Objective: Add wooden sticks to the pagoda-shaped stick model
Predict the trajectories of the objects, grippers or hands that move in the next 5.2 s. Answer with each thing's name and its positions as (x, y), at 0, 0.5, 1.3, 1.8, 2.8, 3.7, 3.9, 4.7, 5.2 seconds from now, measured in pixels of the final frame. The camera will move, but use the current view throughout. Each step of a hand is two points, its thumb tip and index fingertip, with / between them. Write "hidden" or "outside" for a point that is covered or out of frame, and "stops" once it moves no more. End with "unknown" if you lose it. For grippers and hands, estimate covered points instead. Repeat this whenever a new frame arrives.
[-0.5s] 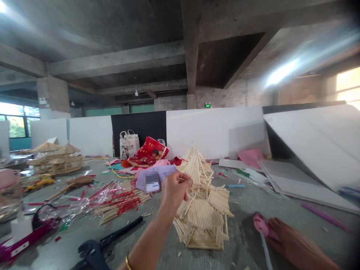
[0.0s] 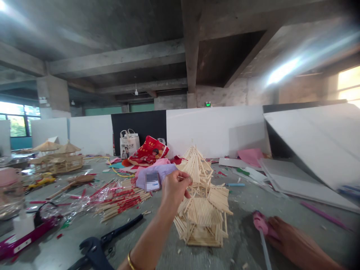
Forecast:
pink hot glue gun: (264, 226) (264, 227) (268, 240) (251, 244) stops
left hand: (190, 178)/(189, 178) (191, 178)/(189, 178) (189, 180)/(189, 181) (190, 181)/(189, 180) (189, 182)/(189, 179) (179, 191)/(180, 189) (177, 193)/(179, 191) (175, 211)/(179, 211) (168, 216)/(173, 215)
right hand: (268, 233)/(263, 227) (270, 235)/(264, 227) (256, 213)/(250, 209) (225, 202)/(220, 196) (204, 188)/(193, 178) (200, 178)/(196, 182) (201, 209)/(198, 214) (203, 178)/(204, 184) (201, 183)/(203, 187)

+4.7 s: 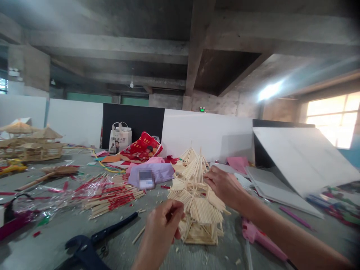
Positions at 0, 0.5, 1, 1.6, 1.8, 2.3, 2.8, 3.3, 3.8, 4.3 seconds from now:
left hand: (183, 209)/(185, 209) (176, 213)/(178, 213) (190, 194)/(190, 199) (184, 200)/(185, 206) (180, 203)/(181, 208) (185, 201)/(189, 213) (188, 197)/(189, 203) (197, 182)/(199, 188) stops
right hand: (207, 179)/(207, 184) (207, 183)/(207, 187) (199, 247)/(203, 259) (209, 182)/(207, 185) (207, 179)/(206, 183) (196, 252)/(196, 266) (202, 198)/(207, 208) (210, 193)/(197, 178) (208, 189)/(195, 177) (211, 187)/(199, 174)

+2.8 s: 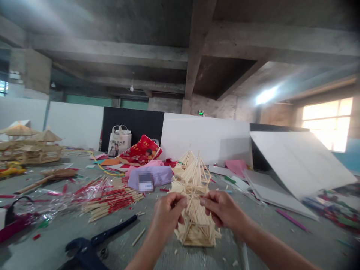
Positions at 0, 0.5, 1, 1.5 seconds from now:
left hand: (187, 199)/(188, 205) (195, 184)/(198, 191) stops
right hand: (200, 200)/(204, 209) (208, 195)/(196, 180) (206, 191)/(194, 180) (209, 189)/(198, 177)

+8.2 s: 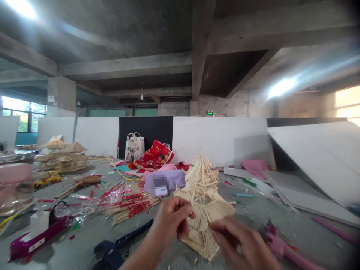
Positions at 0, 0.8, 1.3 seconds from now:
left hand: (193, 203)/(191, 210) (199, 182)/(199, 181) (183, 179)/(185, 180)
right hand: (210, 222)/(207, 223) (202, 184)/(200, 168) (204, 184)/(199, 170)

